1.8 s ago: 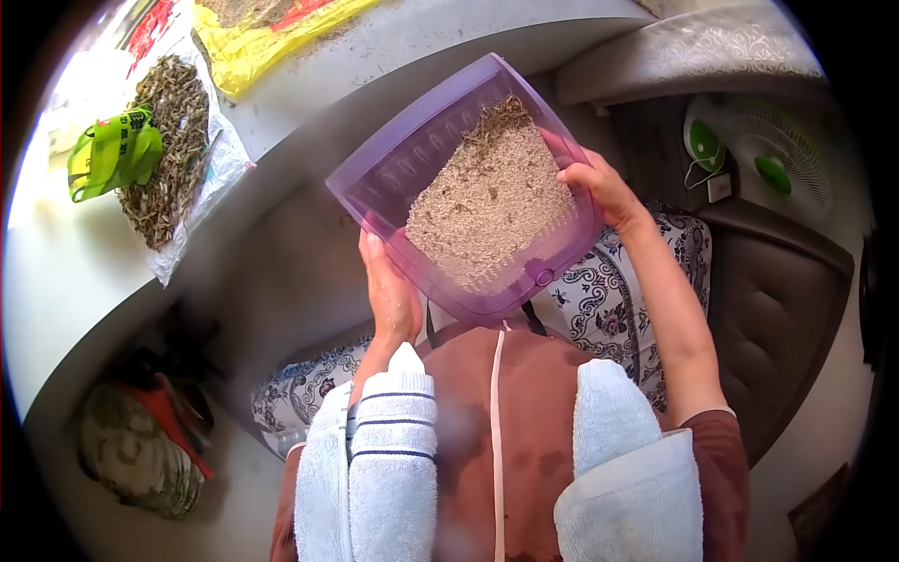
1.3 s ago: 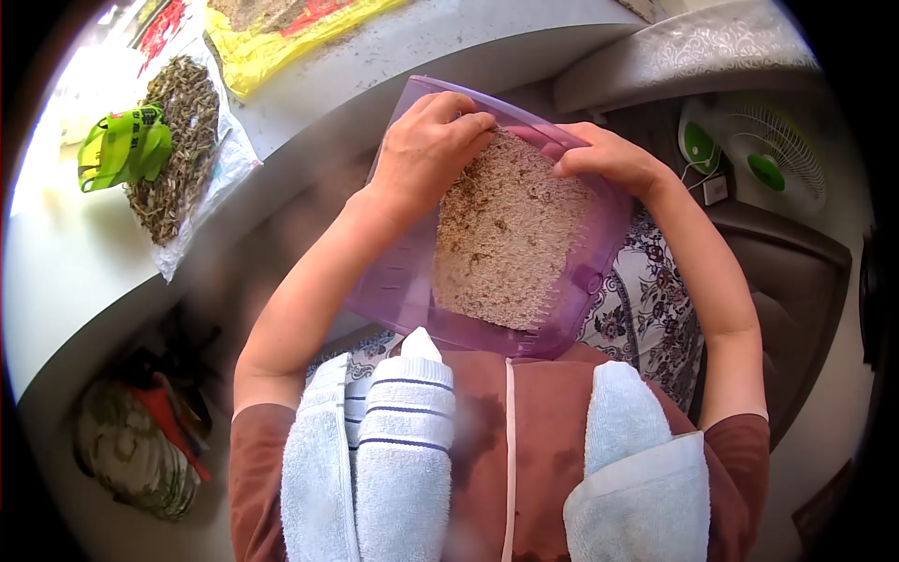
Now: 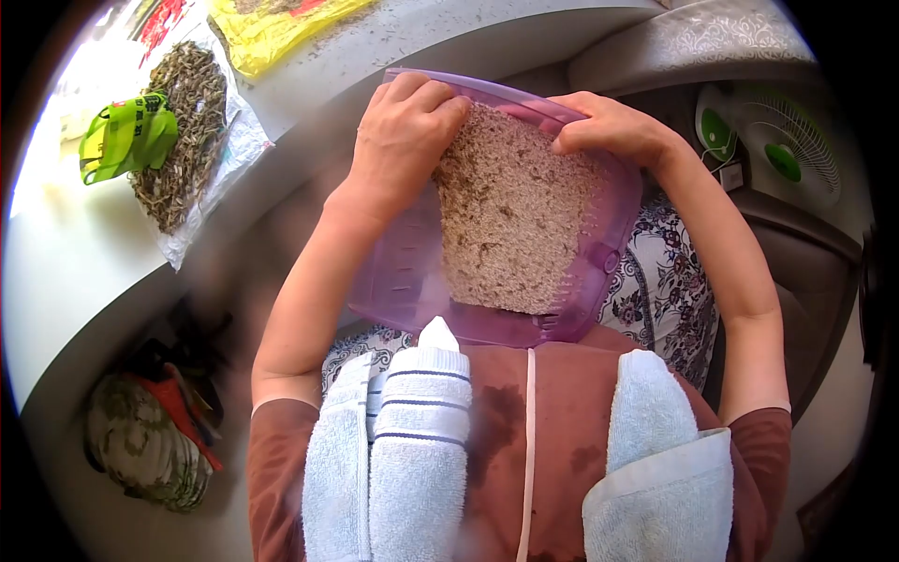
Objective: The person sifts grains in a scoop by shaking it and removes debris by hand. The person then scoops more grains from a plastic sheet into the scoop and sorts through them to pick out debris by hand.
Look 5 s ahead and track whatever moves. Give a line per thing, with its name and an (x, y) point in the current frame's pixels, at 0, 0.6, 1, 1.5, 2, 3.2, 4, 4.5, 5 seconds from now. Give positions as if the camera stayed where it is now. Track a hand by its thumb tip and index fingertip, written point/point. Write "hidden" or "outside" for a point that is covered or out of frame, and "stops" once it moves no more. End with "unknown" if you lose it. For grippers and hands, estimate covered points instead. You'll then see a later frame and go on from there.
purple plastic scoop with grains: (494, 211) (491, 219) (493, 223) (484, 223) (478, 219) stops
left hand: (451, 114)/(460, 101) (432, 139)/(439, 124) (425, 192)/(436, 164) (393, 235)/(380, 179) (383, 263)/(391, 248) (401, 267)/(404, 249) (340, 232)/(298, 191) (366, 242)/(325, 197) (381, 223)/(345, 180)
right hand: (563, 149)/(511, 130) (558, 155)/(506, 135) (553, 155)/(501, 133) (550, 158)/(496, 132) (543, 157)/(489, 129) (541, 150)/(484, 122) (551, 149)/(495, 119) stops

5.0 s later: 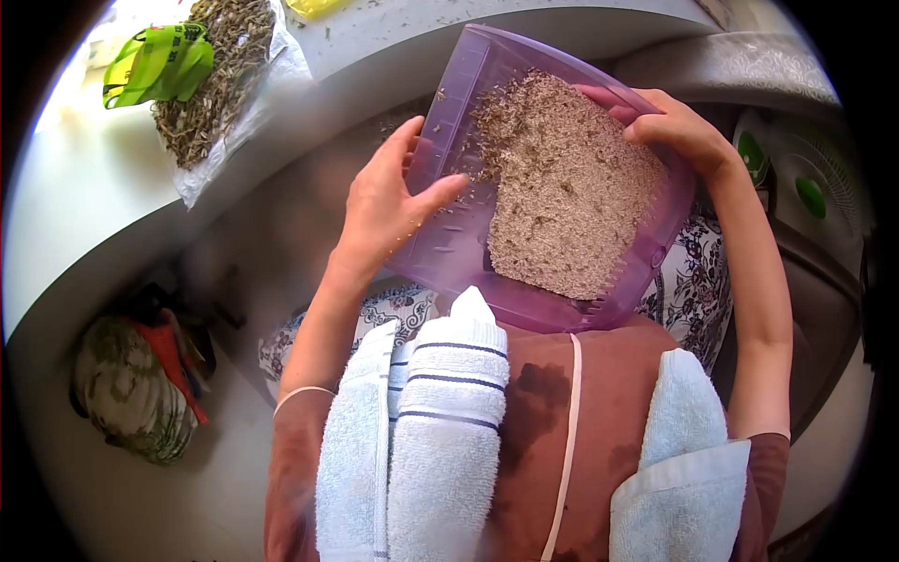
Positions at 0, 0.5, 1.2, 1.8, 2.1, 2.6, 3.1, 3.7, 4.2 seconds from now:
purple plastic scoop with grains: (545, 183) (546, 185) (544, 181) (545, 178) (542, 178) (539, 179) (538, 176) (543, 165) (561, 154)
left hand: (448, 170)/(412, 120) (482, 169)/(428, 82) (487, 104)/(451, 65) (415, 58)/(454, 62) (433, 71)/(452, 70) (438, 80)/(451, 72) (409, 75)/(416, 70) (427, 87)/(435, 93) (371, 154)/(414, 133)
right hand: (634, 137)/(579, 96) (632, 138)/(574, 96) (631, 137)/(573, 97) (634, 134)/(579, 95) (632, 135)/(576, 95) (631, 134)/(575, 94) (632, 129)/(574, 90) (644, 128)/(584, 84) (684, 159)/(642, 97)

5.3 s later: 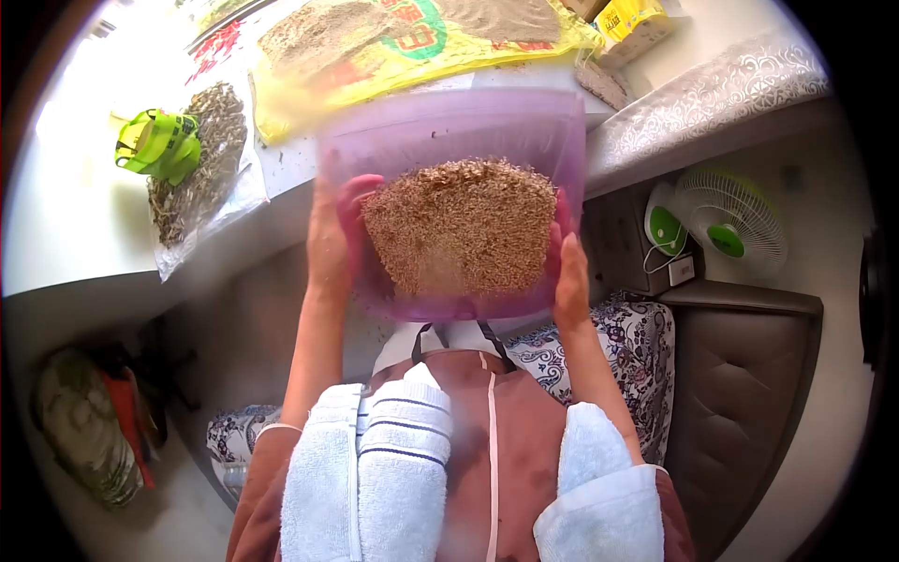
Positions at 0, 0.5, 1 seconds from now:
purple plastic scoop with grains: (452, 208) (471, 230) (466, 271)
left hand: (322, 179)/(343, 152) (311, 197)/(320, 158) (366, 214)/(372, 191)
right hand: (563, 233)/(549, 201) (588, 275)/(581, 223) (557, 288)/(553, 253)

